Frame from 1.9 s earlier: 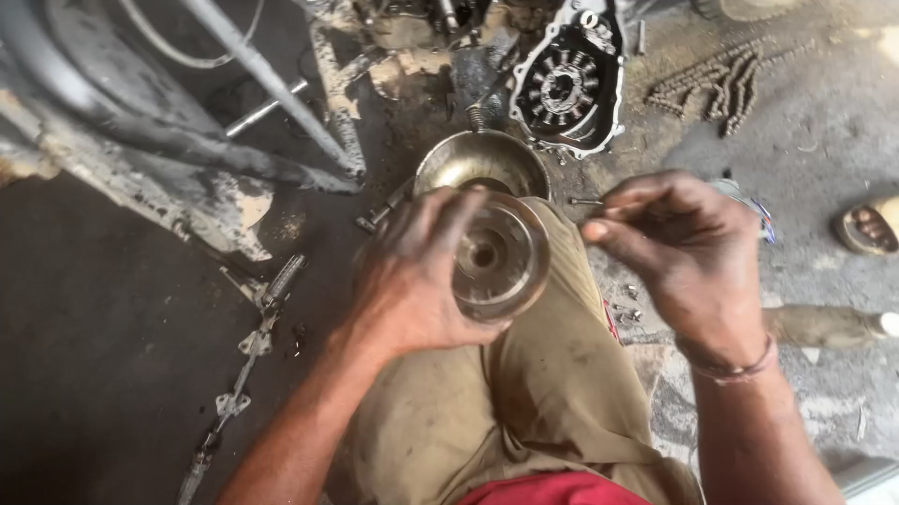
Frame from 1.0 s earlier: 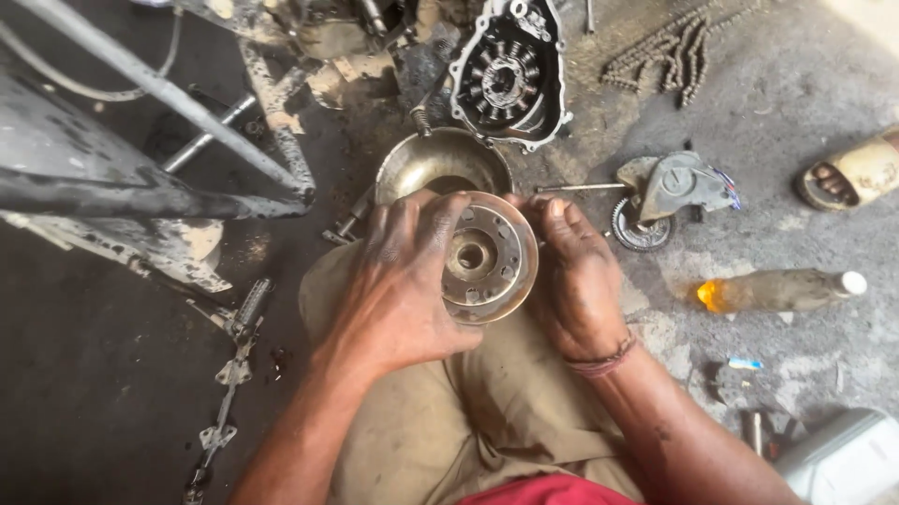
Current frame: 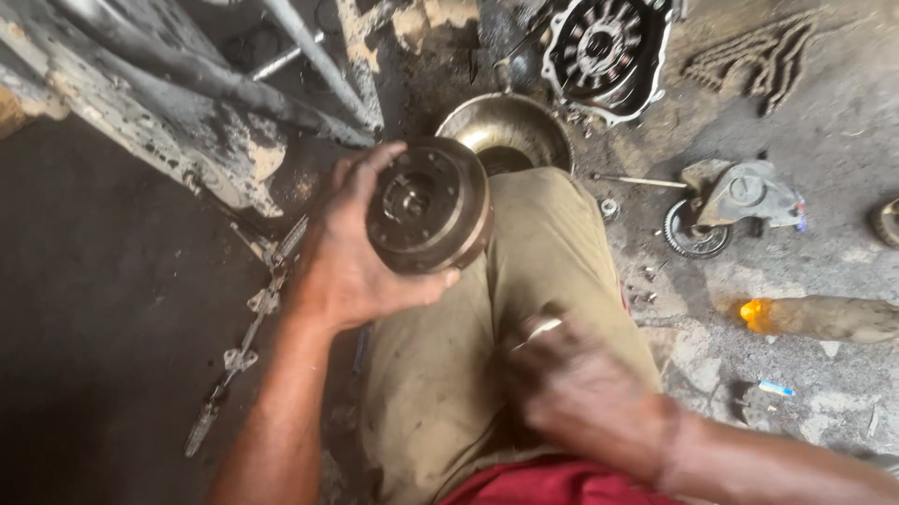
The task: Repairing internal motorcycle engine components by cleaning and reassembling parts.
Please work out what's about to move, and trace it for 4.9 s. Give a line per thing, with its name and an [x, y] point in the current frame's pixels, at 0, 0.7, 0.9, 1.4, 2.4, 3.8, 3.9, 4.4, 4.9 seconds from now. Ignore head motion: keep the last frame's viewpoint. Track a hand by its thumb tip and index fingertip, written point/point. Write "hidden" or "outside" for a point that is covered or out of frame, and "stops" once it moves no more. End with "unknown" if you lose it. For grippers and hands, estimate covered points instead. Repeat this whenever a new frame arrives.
round metal flywheel rotor: [427, 205] [508, 214] [518, 211] [502, 213] stops
left hand: [444, 268]/[399, 151] [511, 282]/[482, 152] [507, 292]/[490, 153] [439, 236]/[475, 226] [476, 197]/[479, 187] [480, 202]/[479, 196] [482, 202]/[480, 195] [452, 192]/[453, 183] [453, 190]/[452, 183]
right hand: [534, 408]/[512, 384] [510, 402]/[504, 380] [547, 402]/[538, 386] [503, 271]/[486, 230] [510, 199]/[499, 173] [505, 199]/[496, 178] [506, 199]/[496, 180] [502, 204]/[481, 189] [500, 212]/[490, 187]

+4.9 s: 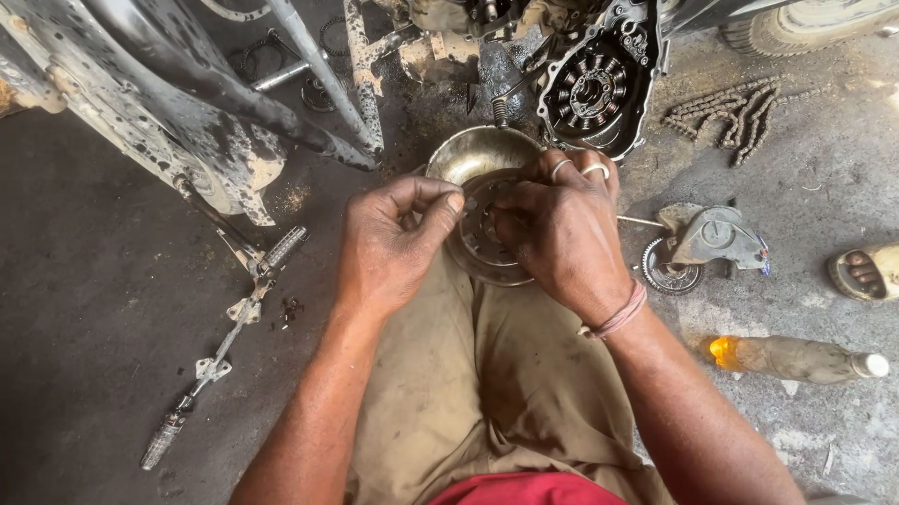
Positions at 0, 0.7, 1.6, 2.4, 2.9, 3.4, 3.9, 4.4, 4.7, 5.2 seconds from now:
long red-handled screwdriver: hidden hidden hidden [644, 349] [644, 349] [603, 351] [873, 227] [656, 352] [638, 349] [629, 341]
left hand: [459, 205]/[458, 198] [463, 201]/[466, 190] [491, 243]/[487, 205] [465, 218]/[460, 185] [420, 183]/[426, 156] [378, 195]/[395, 190] [425, 200]/[438, 189] [411, 234]/[417, 214] [406, 242]/[422, 237] [452, 263]/[469, 258]
right hand: [502, 230]/[495, 204] [492, 244]/[494, 218] [511, 263]/[487, 224] [701, 245]/[696, 244] unknown

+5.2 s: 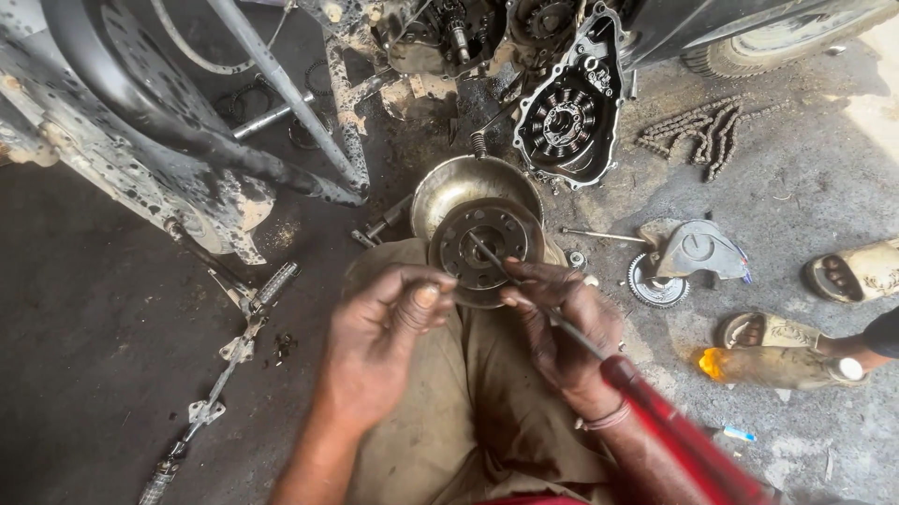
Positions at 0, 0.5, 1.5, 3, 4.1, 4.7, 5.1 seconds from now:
long red-handled screwdriver: [612, 365] [644, 463] outside [512, 391] [653, 328] [713, 318] [750, 312]
left hand: [433, 300]/[450, 294] [685, 413]/[658, 398] [683, 383]/[663, 342] [723, 397]/[691, 377] [458, 260]/[460, 227] [547, 201]/[544, 152] [480, 276]/[466, 205]
right hand: [508, 299]/[530, 294] [554, 299]/[531, 277] [649, 260]/[651, 242] [474, 243]/[478, 231] [537, 300]/[514, 278] [743, 264]/[727, 223] [647, 238]/[641, 216]

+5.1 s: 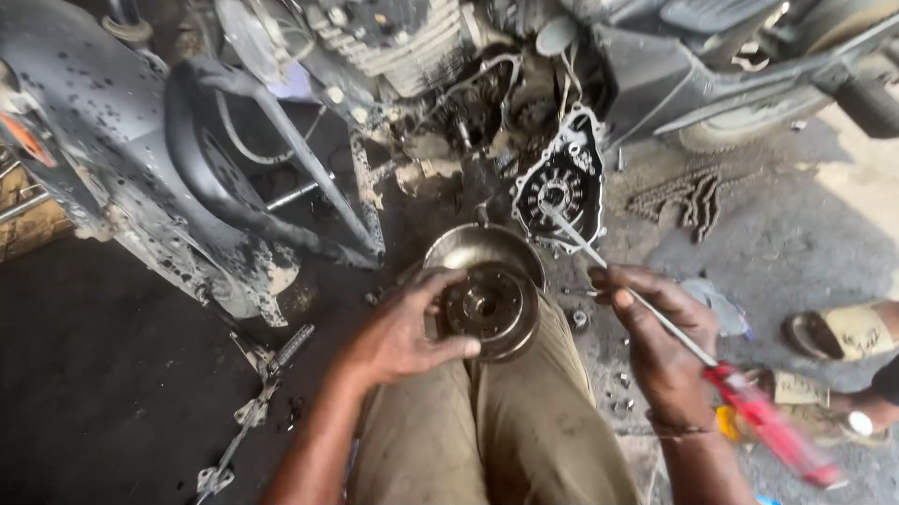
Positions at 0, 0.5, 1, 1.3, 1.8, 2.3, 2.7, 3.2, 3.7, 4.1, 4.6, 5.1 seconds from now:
round metal flywheel rotor: [487, 310] [485, 311] [456, 341] [451, 345] [454, 346] [458, 348] [451, 347] [458, 339] [453, 329] stops
long red-handled screwdriver: [711, 365] [594, 347] [634, 433] [609, 469] stops
small metal spring and pin: hidden hidden hidden hidden hidden hidden hidden hidden hidden [486, 418] [470, 427] [473, 422]
left hand: [473, 337]/[460, 272] [498, 388]/[467, 263] [468, 403]/[446, 268] [454, 406]/[440, 279] [466, 416]/[440, 274] [463, 429]/[438, 279] [454, 427]/[431, 277] [464, 414]/[438, 278] [535, 449]/[514, 380] [472, 425]/[476, 412] [452, 431]/[459, 415] [463, 444]/[463, 419]
right hand: [617, 299]/[611, 280] [542, 271]/[530, 253] [623, 476]/[645, 486] [605, 465]/[611, 482] [603, 383]/[588, 381] [622, 367]/[625, 370] [657, 424]/[662, 422] [650, 420]/[658, 420] [605, 430]/[605, 423] [506, 445]/[501, 411] [488, 454]/[481, 419] [489, 441]/[488, 415]

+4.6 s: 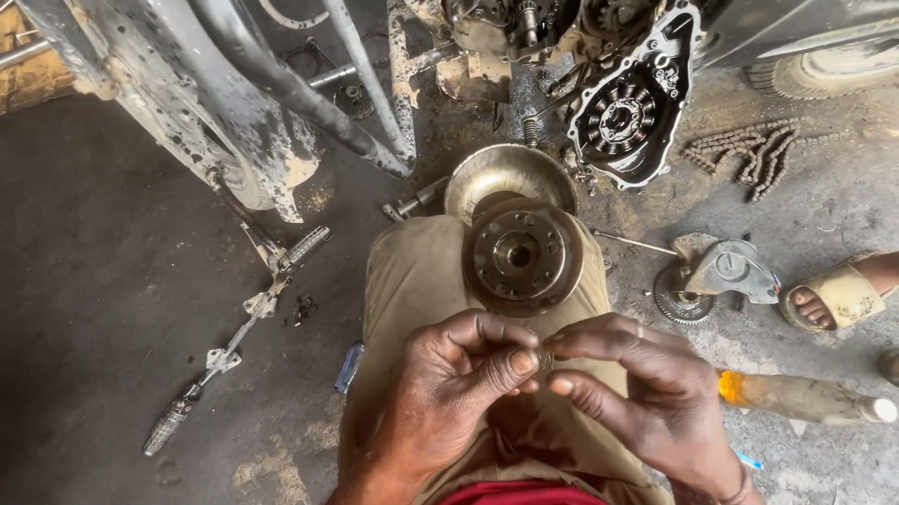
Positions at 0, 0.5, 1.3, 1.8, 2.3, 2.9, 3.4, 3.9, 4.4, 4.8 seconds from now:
round metal flywheel rotor: [521, 257] [521, 257] [521, 257] [521, 257] [521, 257] [521, 257] [517, 237] [516, 262] [522, 254] [534, 264]
long red-handled screwdriver: [629, 412] [629, 412] [629, 412] [629, 412] [629, 412] [629, 412] [629, 412] [629, 412] [602, 419] [776, 296]
small metal spring and pin: [544, 356] [549, 352] [522, 300] hidden hidden hidden hidden hidden hidden hidden
left hand: [524, 357]/[529, 342] [538, 372]/[540, 348] [513, 320]/[511, 295] [463, 246]/[455, 210] [461, 240]/[461, 202] [459, 236]/[469, 196] [494, 248]/[501, 197] [495, 247]/[499, 208] [496, 243]/[506, 201] [514, 247]/[520, 204]
right hand: [561, 387]/[559, 350] [560, 373]/[564, 347] [531, 314]/[534, 294] [531, 250]/[537, 236] [517, 250]/[522, 235] [506, 260]/[514, 237] [502, 286]/[512, 238] [676, 266]/[670, 249] [596, 448]/[601, 454] [743, 414]/[735, 422]

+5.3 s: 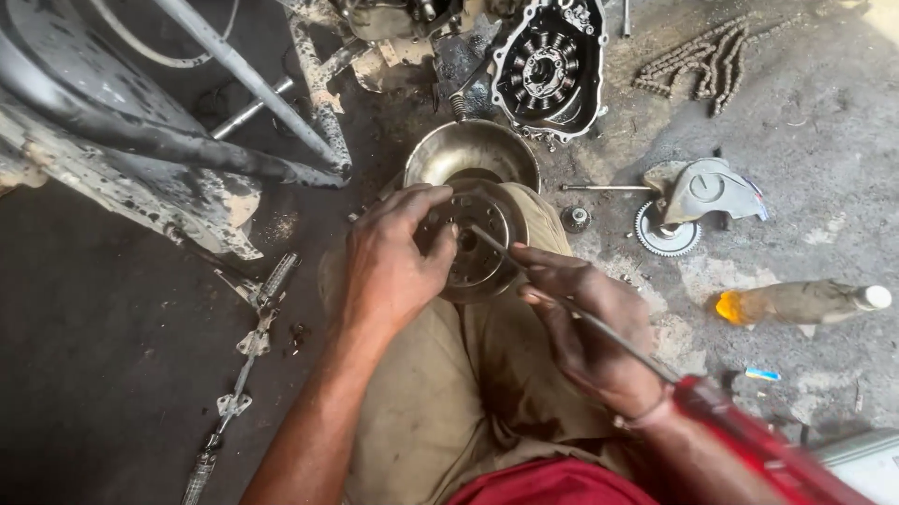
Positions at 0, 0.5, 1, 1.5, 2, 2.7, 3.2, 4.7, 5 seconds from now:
long red-handled screwdriver: [677, 384] [606, 388] [635, 336] [611, 384] [644, 367] [650, 204] [659, 211] [664, 119] [810, 219]
left hand: [445, 232]/[441, 191] [449, 230]/[444, 188] [444, 236]/[442, 190] [676, 455]/[666, 377] [431, 250]/[416, 208] [443, 245]/[426, 201] [444, 245]/[433, 208] [449, 243]/[440, 219] [438, 237]/[434, 224]
right hand: [529, 290]/[541, 288] [481, 286]/[506, 280] [488, 276]/[507, 262] [474, 288]/[482, 263] [496, 284]/[514, 275] [492, 236]/[509, 231] [501, 234]/[520, 234] [509, 198]/[524, 197] [626, 191]/[628, 195]

